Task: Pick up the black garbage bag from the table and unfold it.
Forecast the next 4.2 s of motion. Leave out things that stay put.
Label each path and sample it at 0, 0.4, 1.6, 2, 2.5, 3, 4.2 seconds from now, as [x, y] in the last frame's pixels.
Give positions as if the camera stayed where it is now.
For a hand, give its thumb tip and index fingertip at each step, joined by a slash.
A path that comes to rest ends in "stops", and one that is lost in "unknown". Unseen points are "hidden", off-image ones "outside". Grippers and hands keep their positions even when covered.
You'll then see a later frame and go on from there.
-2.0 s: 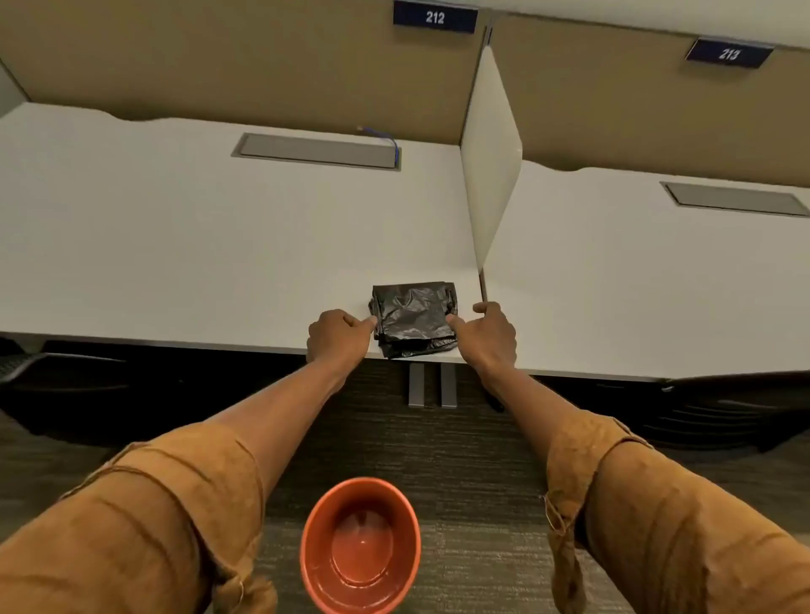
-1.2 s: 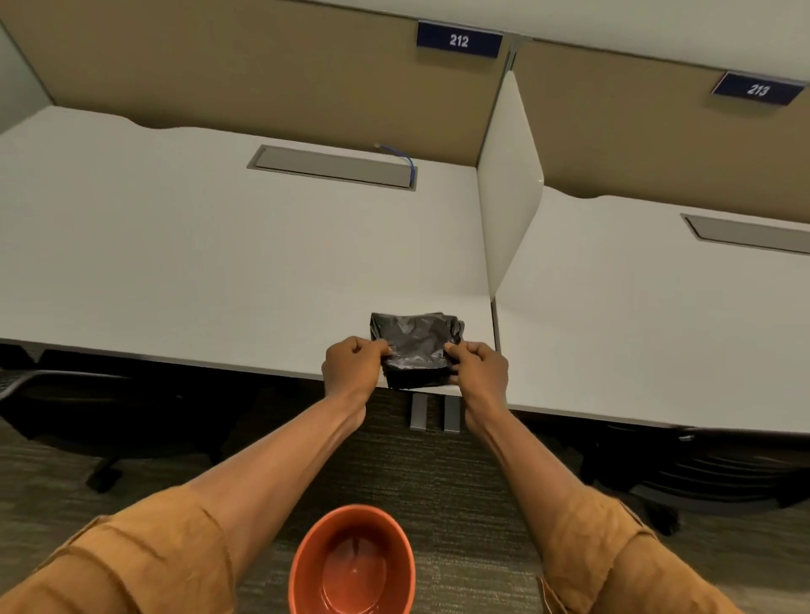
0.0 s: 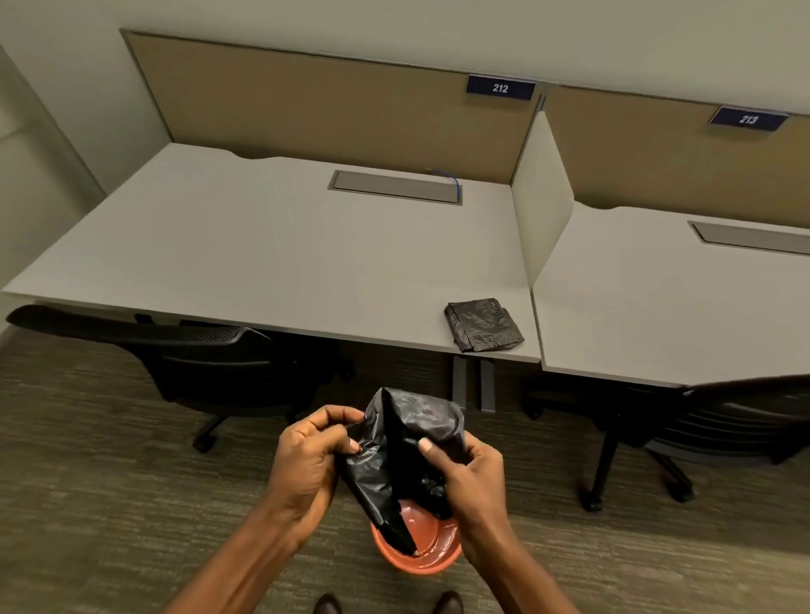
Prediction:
black garbage bag: [400, 458] [399, 445] [425, 454] [422, 447] [421, 470] [434, 464] [437, 499]
left hand: [352, 450]/[365, 424] [348, 423]/[328, 402] [343, 481]/[363, 466] [323, 477]/[330, 465] [370, 466]/[321, 451] [315, 471]/[327, 461] [396, 462]/[391, 437]
right hand: [422, 442]/[422, 429] [440, 427]/[437, 419] [490, 445]/[484, 426] [473, 420]/[452, 416] [501, 411]/[466, 418] [542, 401]/[510, 411] [462, 433]/[453, 431]

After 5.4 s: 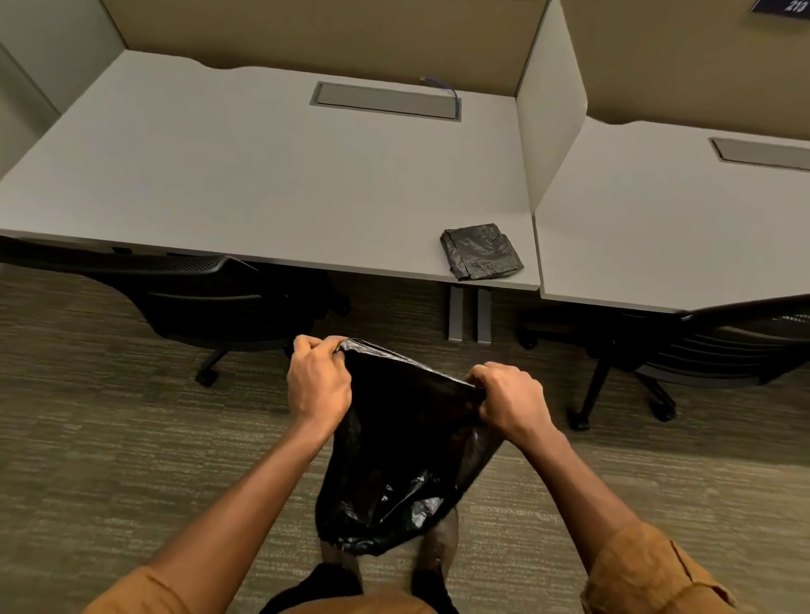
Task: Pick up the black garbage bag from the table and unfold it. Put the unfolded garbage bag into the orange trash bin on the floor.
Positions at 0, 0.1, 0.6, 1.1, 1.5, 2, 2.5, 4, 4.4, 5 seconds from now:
black garbage bag: [400, 446] [394, 441] [417, 451] [419, 444] [426, 446] [418, 448] [410, 450] [416, 443] stops
left hand: [334, 349]/[337, 340] [327, 351]/[334, 344] [325, 393]/[336, 372] [330, 388]/[338, 397] [339, 399]/[342, 413] [344, 414]/[344, 425] [346, 426]/[354, 431] [362, 411]/[366, 421] [371, 409]/[372, 414] [374, 399]/[374, 400]
right hand: [473, 401]/[468, 383] [494, 404]/[480, 392] unknown

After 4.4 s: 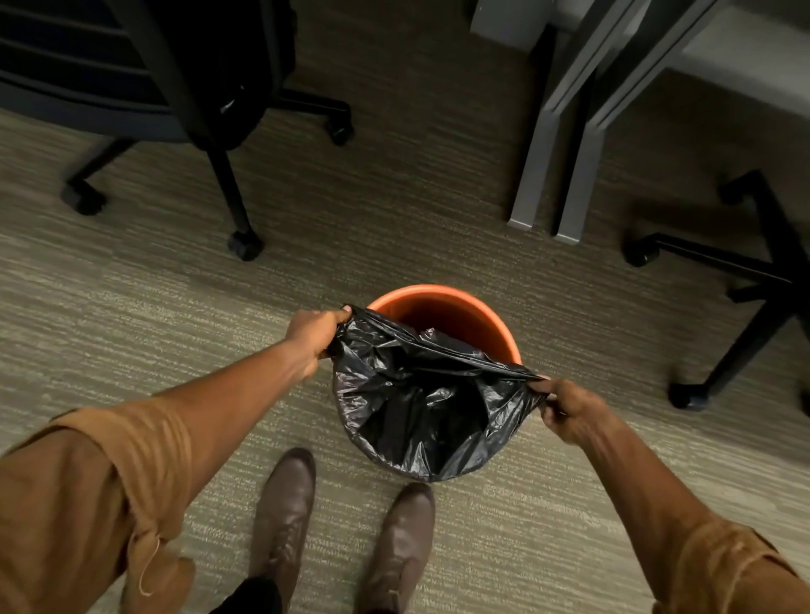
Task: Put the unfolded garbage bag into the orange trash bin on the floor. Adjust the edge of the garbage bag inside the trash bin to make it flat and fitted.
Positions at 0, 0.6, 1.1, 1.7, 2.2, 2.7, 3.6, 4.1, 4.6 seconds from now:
black garbage bag: [428, 399] [429, 389] [427, 376] [425, 386] [428, 379] stops
left hand: [351, 312]/[351, 322] [359, 295]/[360, 296] [363, 283]/[364, 282] [341, 320]/[342, 329] [391, 327]/[356, 323] [376, 358]/[335, 329] [369, 404]/[326, 402] [364, 441]/[361, 420] [379, 402]/[345, 352]
right hand: [529, 393]/[535, 392] [516, 346]/[521, 345] [506, 318]/[514, 323] [508, 359]/[506, 371] [486, 369]/[532, 374] [484, 386]/[538, 386] [456, 439]/[515, 463] [432, 464]/[468, 442] [466, 427]/[529, 410]

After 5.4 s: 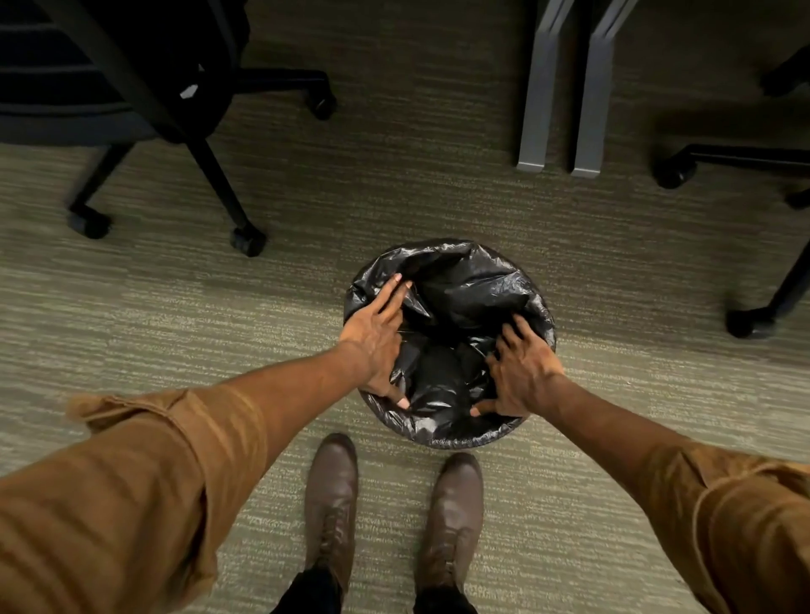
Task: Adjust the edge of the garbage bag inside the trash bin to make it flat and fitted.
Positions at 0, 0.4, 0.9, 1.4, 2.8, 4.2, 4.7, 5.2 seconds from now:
left hand: [408, 404]/[384, 329] [399, 336]/[381, 292] [373, 344]/[357, 303] [368, 353]/[361, 347] [379, 352]/[347, 356] [372, 367]/[396, 370] [343, 324]/[357, 346] [462, 433]/[424, 386]
right hand: [473, 411]/[492, 349] [449, 327]/[430, 293] [439, 283]/[410, 245] [461, 279]/[457, 257] [500, 309]/[551, 279] [498, 410]/[504, 380] [489, 382]/[504, 371] [449, 398]/[476, 361]

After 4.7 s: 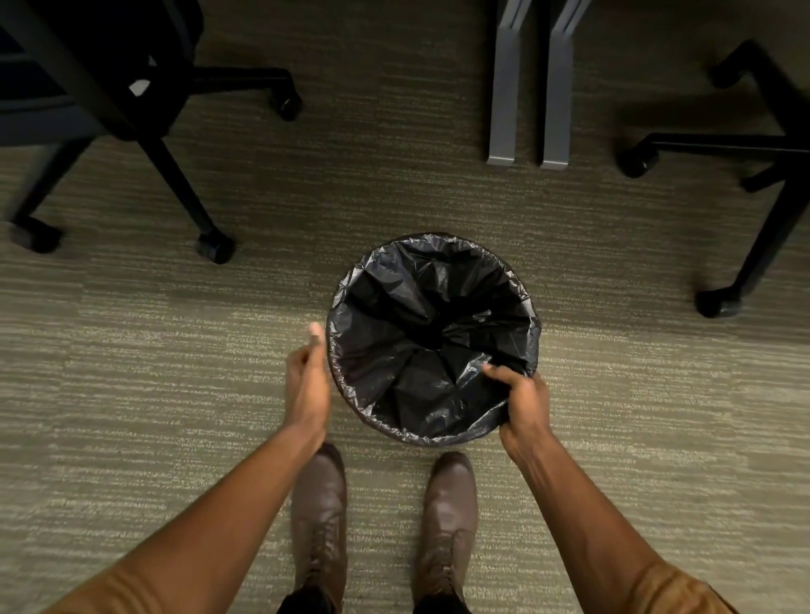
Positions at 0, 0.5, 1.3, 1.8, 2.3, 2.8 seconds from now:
black garbage bag: [433, 338] [434, 335] [433, 338] [436, 338] [464, 213] [479, 132]
orange trash bin: [433, 338] [433, 338] [433, 338] [436, 338] [463, 214] [478, 135]
left hand: [323, 324]/[340, 347] [455, 428]/[411, 384] [350, 355]/[334, 366] [353, 373]/[346, 371] [379, 248]/[367, 250] [404, 174]/[394, 175]
right hand: [478, 375]/[492, 363] [439, 394]/[463, 355] [498, 389]/[536, 384] [489, 401]/[518, 381] [522, 275]/[552, 259] [537, 179]/[551, 167]

